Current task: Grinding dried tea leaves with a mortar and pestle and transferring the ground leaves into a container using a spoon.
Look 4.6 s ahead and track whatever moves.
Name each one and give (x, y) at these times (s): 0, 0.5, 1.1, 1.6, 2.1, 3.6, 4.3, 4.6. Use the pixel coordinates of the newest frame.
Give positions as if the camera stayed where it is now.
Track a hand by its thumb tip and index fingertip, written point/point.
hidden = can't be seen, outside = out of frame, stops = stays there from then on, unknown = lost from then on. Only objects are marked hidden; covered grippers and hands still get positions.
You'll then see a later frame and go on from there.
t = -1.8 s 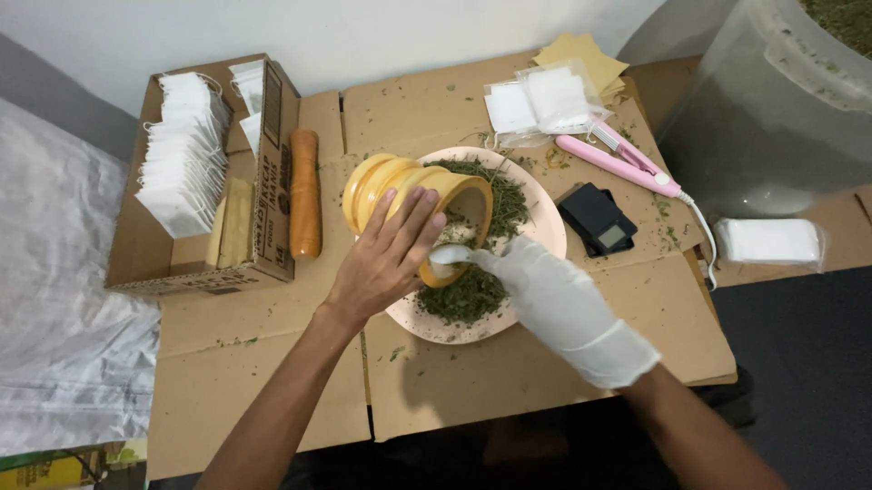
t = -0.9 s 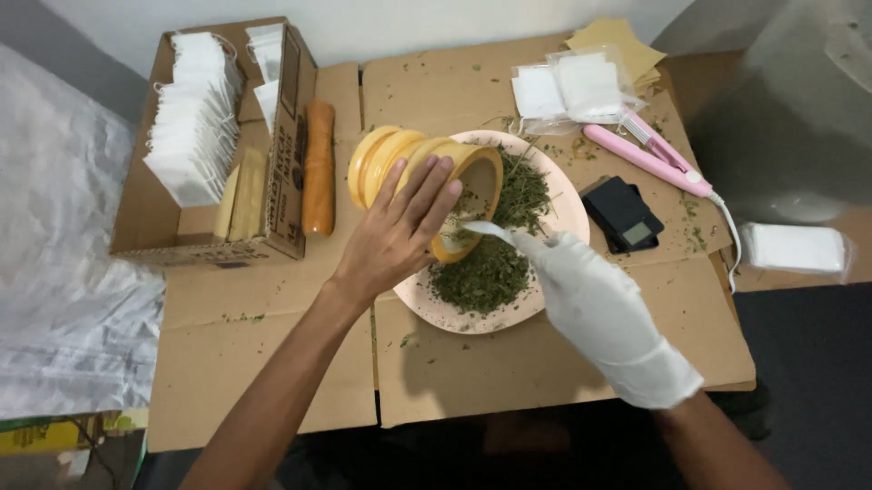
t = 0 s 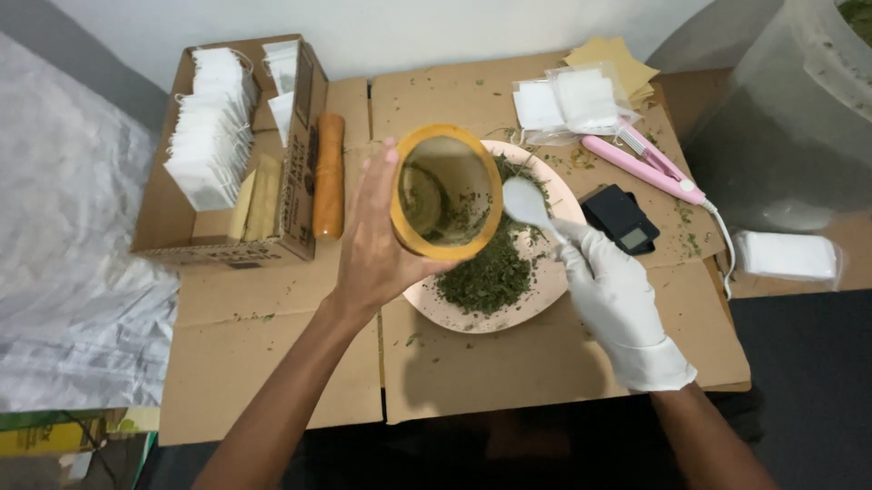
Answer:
yellow wooden mortar: (443, 193) (327, 248) (260, 290) stops
white plastic spoon: (534, 214) (487, 247) (494, 229) (513, 218) (524, 236) (491, 230) (481, 227) (495, 229)
left hand: (472, 249)/(394, 152) (377, 296)/(231, 233) (303, 322)/(169, 308) (406, 261)/(382, 238) (390, 234)/(384, 204) stops
right hand: (561, 243)/(550, 236) (530, 253)/(526, 248) (533, 256)/(522, 223) (512, 323)/(512, 238) (554, 268)/(550, 246) (519, 240)/(525, 233) (513, 244)/(511, 236) (526, 251)/(533, 256)

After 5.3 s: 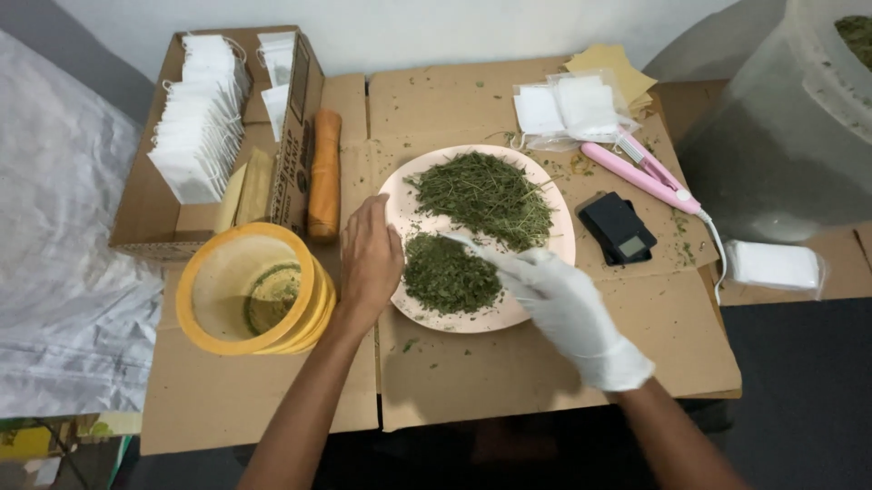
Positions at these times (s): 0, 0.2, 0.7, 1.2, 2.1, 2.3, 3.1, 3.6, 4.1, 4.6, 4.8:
white plastic spoon: (466, 242) (487, 271) (484, 284) (514, 267) (504, 250) (520, 253) (505, 234) (489, 224) (477, 215) (529, 233) (525, 270)
right hand: (521, 272)/(517, 260) (521, 306)/(515, 292) (524, 309)/(514, 293) (553, 296)/(549, 280) (534, 277)/(532, 257) (555, 273)/(551, 259) (528, 257)/(524, 234) (513, 254)/(514, 234) (510, 242)/(510, 224) (556, 264)/(551, 253) (561, 280)/(559, 265)

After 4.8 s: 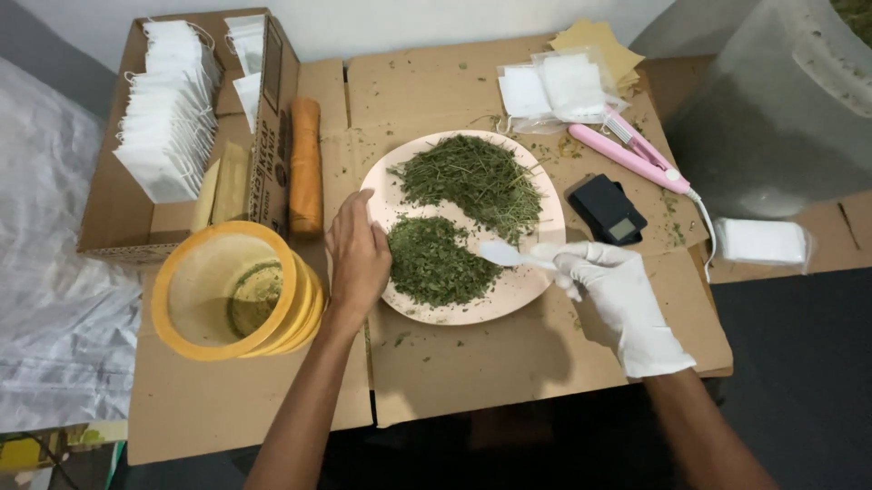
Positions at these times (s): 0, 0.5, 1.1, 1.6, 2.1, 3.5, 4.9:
white plastic spoon: (514, 257) (505, 225) (499, 175) (483, 216) (472, 199) (446, 188) (460, 198)
pile of coarse dried tea leaves: (469, 181) (467, 176) (463, 178) (464, 173) (461, 170) stops
right hand: (551, 266)/(548, 251) (520, 239)/(517, 239) (540, 183)/(537, 184) (515, 225)/(516, 216) (496, 210)/(495, 204) (476, 191)/(469, 184) (482, 205)/(481, 198)

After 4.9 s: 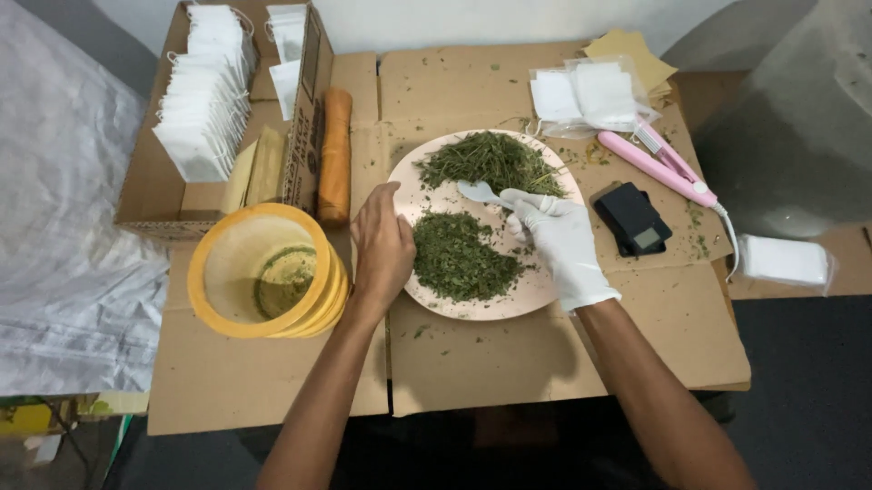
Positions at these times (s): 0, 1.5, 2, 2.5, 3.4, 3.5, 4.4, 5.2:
white plastic spoon: (488, 196) (555, 227) (555, 242) (556, 223) (538, 223) (533, 219) (548, 181) (565, 242)
right hand: (509, 205)/(508, 197) (584, 257)/(582, 253) (596, 259)/(594, 245) (597, 237)/(599, 229) (564, 230)/(565, 225) (555, 223)/(558, 222) (590, 200)/(577, 198) (588, 231)/(590, 231)

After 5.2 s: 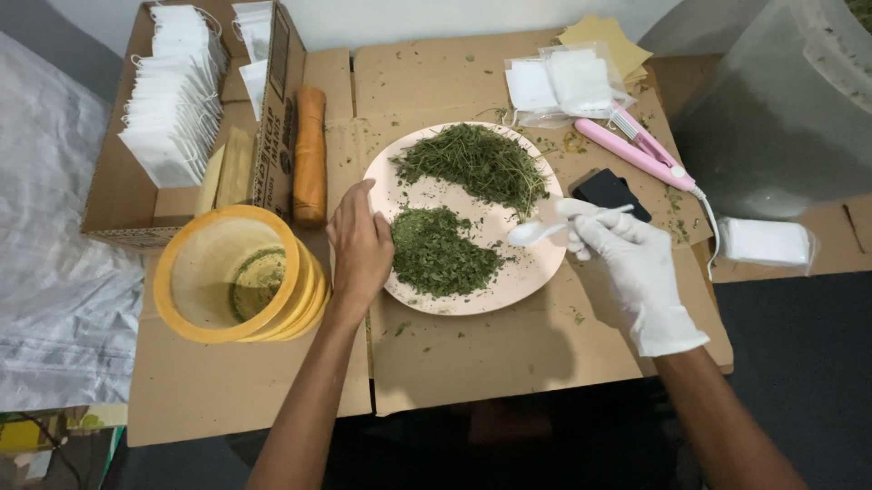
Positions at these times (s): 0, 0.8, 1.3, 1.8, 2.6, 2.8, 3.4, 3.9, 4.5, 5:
white plastic spoon: (542, 231) (476, 224) (479, 259) (431, 229) (515, 235) (502, 246) (483, 263) (479, 264) (474, 259) (539, 156)
right hand: (564, 220)/(567, 219) (507, 248)/(502, 227) (513, 267)/(508, 257) (464, 241)/(454, 229) (558, 268)/(546, 254) (534, 267)/(530, 254) (526, 273)/(516, 263) (519, 251)/(512, 252) (519, 240)/(510, 243) (568, 197)/(567, 173)

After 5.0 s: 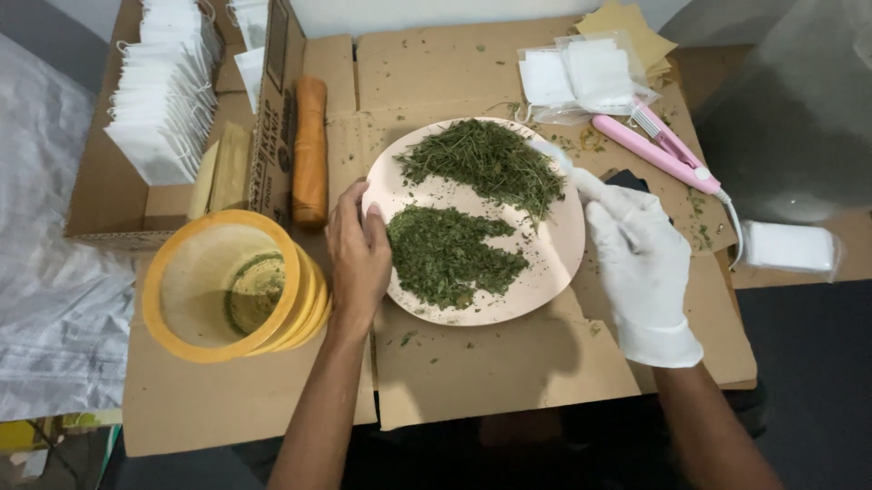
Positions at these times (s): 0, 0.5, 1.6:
white plastic spoon: (559, 159) (518, 237) (464, 217)
right hand: (589, 204)/(589, 179) (554, 254)/(549, 242) (507, 233)/(496, 215)

